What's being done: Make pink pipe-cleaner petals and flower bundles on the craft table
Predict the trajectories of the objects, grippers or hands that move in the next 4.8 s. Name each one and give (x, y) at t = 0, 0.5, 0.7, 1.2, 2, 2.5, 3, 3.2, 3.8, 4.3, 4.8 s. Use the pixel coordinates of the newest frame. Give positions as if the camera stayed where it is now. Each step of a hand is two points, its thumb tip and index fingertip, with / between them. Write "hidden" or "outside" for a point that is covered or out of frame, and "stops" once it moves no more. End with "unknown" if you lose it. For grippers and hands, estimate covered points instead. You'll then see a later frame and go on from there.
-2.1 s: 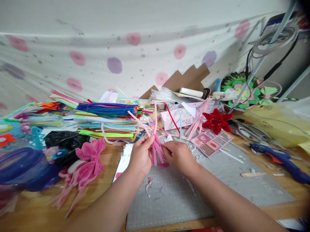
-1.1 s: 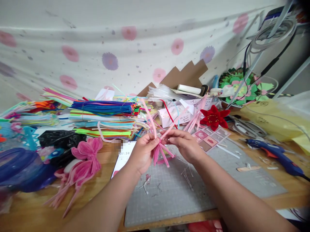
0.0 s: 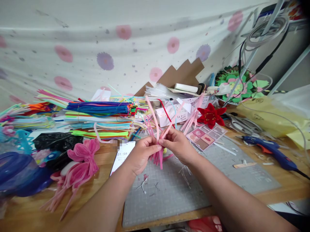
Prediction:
light and dark pink pipe-cleaner petal bundle: (159, 143) (161, 145) (160, 143) (158, 144) (160, 141) (159, 144) (158, 142) (158, 142) (160, 144) (151, 139) (147, 136)
short dark pink pipe cleaner: (167, 157) (167, 157) (167, 157) (167, 157) (167, 157) (167, 157) (167, 157) (167, 157) (167, 157) (167, 157) (153, 146)
left hand: (163, 146)/(160, 146) (163, 145)/(160, 147) (162, 143)/(159, 145) (160, 141)/(158, 142) (161, 142)/(161, 142) (159, 143)/(160, 143) (164, 145)/(162, 146) (162, 143)/(162, 146) (162, 146)/(163, 153) (154, 137)/(157, 138) (150, 135)/(152, 137)
right hand: (158, 140)/(161, 139) (163, 145)/(160, 142) (162, 143)/(160, 138) (161, 141)/(158, 135) (161, 136)/(163, 138) (160, 141)/(161, 141) (158, 141)/(161, 142) (159, 140)/(162, 141) (162, 140)/(165, 142) (164, 147)/(163, 148) (162, 149)/(163, 152)

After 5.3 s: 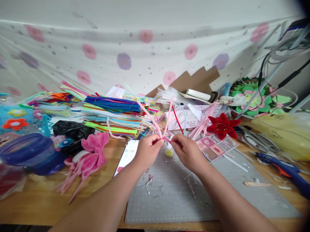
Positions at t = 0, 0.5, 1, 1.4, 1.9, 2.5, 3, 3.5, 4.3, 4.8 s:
light and dark pink pipe-cleaner petal bundle: (162, 138) (168, 142) (167, 143) (161, 138) (156, 138) (169, 147) (173, 152) (172, 152) (172, 149) (171, 148)
short dark pink pipe cleaner: (167, 139) (175, 143) (167, 139) (166, 139) (160, 148) hidden hidden hidden hidden hidden
left hand: (164, 140)/(164, 147) (167, 146)/(165, 153) (170, 144)/(172, 146) (163, 138)/(164, 141) (159, 133)/(159, 135) (173, 147)/(172, 155) (178, 155)/(176, 159) (178, 157)/(174, 157) (173, 148)/(172, 154) (173, 159)/(172, 156)
right hand: (172, 143)/(172, 146) (173, 142)/(174, 141) (173, 143)/(169, 134) (170, 144)/(171, 150) (164, 153)/(167, 159) (174, 139)/(174, 144) (177, 145)/(169, 145) (173, 146)/(173, 145) (174, 144)/(175, 140) (172, 143)/(173, 141)

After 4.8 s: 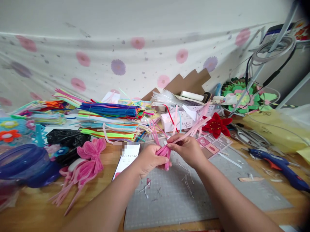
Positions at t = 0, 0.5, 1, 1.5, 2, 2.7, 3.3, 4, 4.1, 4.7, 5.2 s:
light and dark pink pipe-cleaner petal bundle: (167, 150) (169, 148) (168, 149) (175, 144) (171, 149) (170, 152) (168, 154) (169, 152) (166, 153) (170, 151) (165, 153)
left hand: (169, 160)/(168, 158) (168, 160)/(170, 153) (170, 154)/(166, 153) (169, 160)/(164, 157) (167, 149)/(164, 154) (169, 155)/(166, 155) (173, 156)/(166, 158) (173, 156)/(172, 159) (172, 154)/(172, 157) (172, 156)/(176, 158) (171, 151)/(173, 157)
right hand: (168, 145)/(168, 143) (171, 142)/(172, 141) (170, 144)/(171, 142) (176, 140)/(177, 139) (171, 144)/(172, 142) (169, 148)/(169, 146) (167, 151)/(167, 150) (166, 148)/(164, 148) (165, 148)/(164, 148) (171, 152)/(168, 147) (167, 154)/(162, 145)

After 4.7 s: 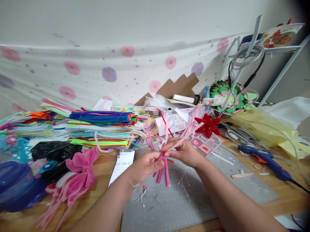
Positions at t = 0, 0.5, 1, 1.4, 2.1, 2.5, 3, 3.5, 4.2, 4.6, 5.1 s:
light and dark pink pipe-cleaner petal bundle: (163, 156) (159, 158) (166, 162) (171, 172) (186, 188) (208, 159) outside (213, 169) (215, 223) (202, 187) (229, 222)
left hand: (165, 161)/(170, 162) (164, 155)/(167, 161) (171, 161)/(171, 167) (178, 169)/(177, 177) (186, 191)/(182, 197) (204, 163)/(201, 173) (261, 225)/outside (214, 179)/(203, 184) (213, 220)/outside (198, 190)/(196, 195) (229, 214)/(229, 231)
right hand: (164, 156)/(161, 151) (161, 159)/(155, 151) (169, 156)/(165, 155) (179, 167)/(169, 161) (192, 188)/(186, 190) (206, 162)/(207, 171) outside (209, 172)/(220, 183) outside (204, 191)/(211, 198) (258, 227)/(234, 217)

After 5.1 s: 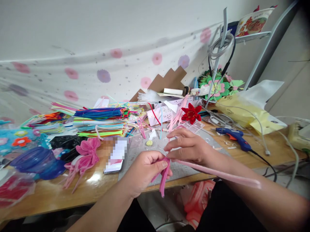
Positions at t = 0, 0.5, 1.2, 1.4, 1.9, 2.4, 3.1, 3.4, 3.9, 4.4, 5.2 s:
light and dark pink pipe-cleaner petal bundle: (167, 163) (171, 167) (157, 152) (153, 150) (157, 150) stops
left hand: (171, 161)/(170, 170) (177, 162)/(174, 166) (159, 150)/(161, 154) (154, 146)/(156, 149) (158, 144)/(157, 145) (157, 143)/(157, 144) (159, 145)/(160, 148) (158, 144)/(160, 150) (161, 149)/(162, 151) (160, 150)/(164, 149) (158, 146)/(158, 154)
right hand: (176, 161)/(169, 160) (175, 158)/(176, 161) (167, 151)/(163, 154) (163, 156)/(159, 157) (162, 155)/(164, 163) (158, 157)/(161, 164) (164, 152)/(168, 160) (159, 157)/(162, 165) (162, 156)/(167, 162) (161, 155)/(167, 165) (156, 156)/(162, 166)

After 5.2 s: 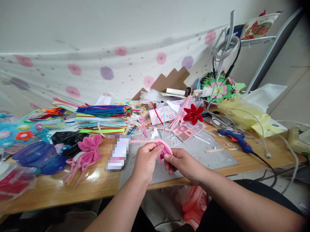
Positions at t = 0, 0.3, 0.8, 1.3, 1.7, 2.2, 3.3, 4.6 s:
light and dark pink pipe-cleaner petal bundle: (164, 149) (163, 149) (167, 143) (171, 148) (169, 149) (164, 156) stops
left hand: (163, 145)/(162, 153) (163, 145)/(162, 153) (159, 147)/(160, 141) (168, 144)/(164, 151) (165, 142)/(165, 147) (160, 149)/(155, 160) (170, 157)/(170, 167) (171, 159)/(175, 161)
right hand: (162, 155)/(166, 165) (162, 154)/(161, 164) (168, 151)/(171, 159) (171, 153)/(173, 164) (169, 152)/(170, 162) (166, 165)/(172, 170) (177, 154)/(171, 149) (168, 157)/(172, 154)

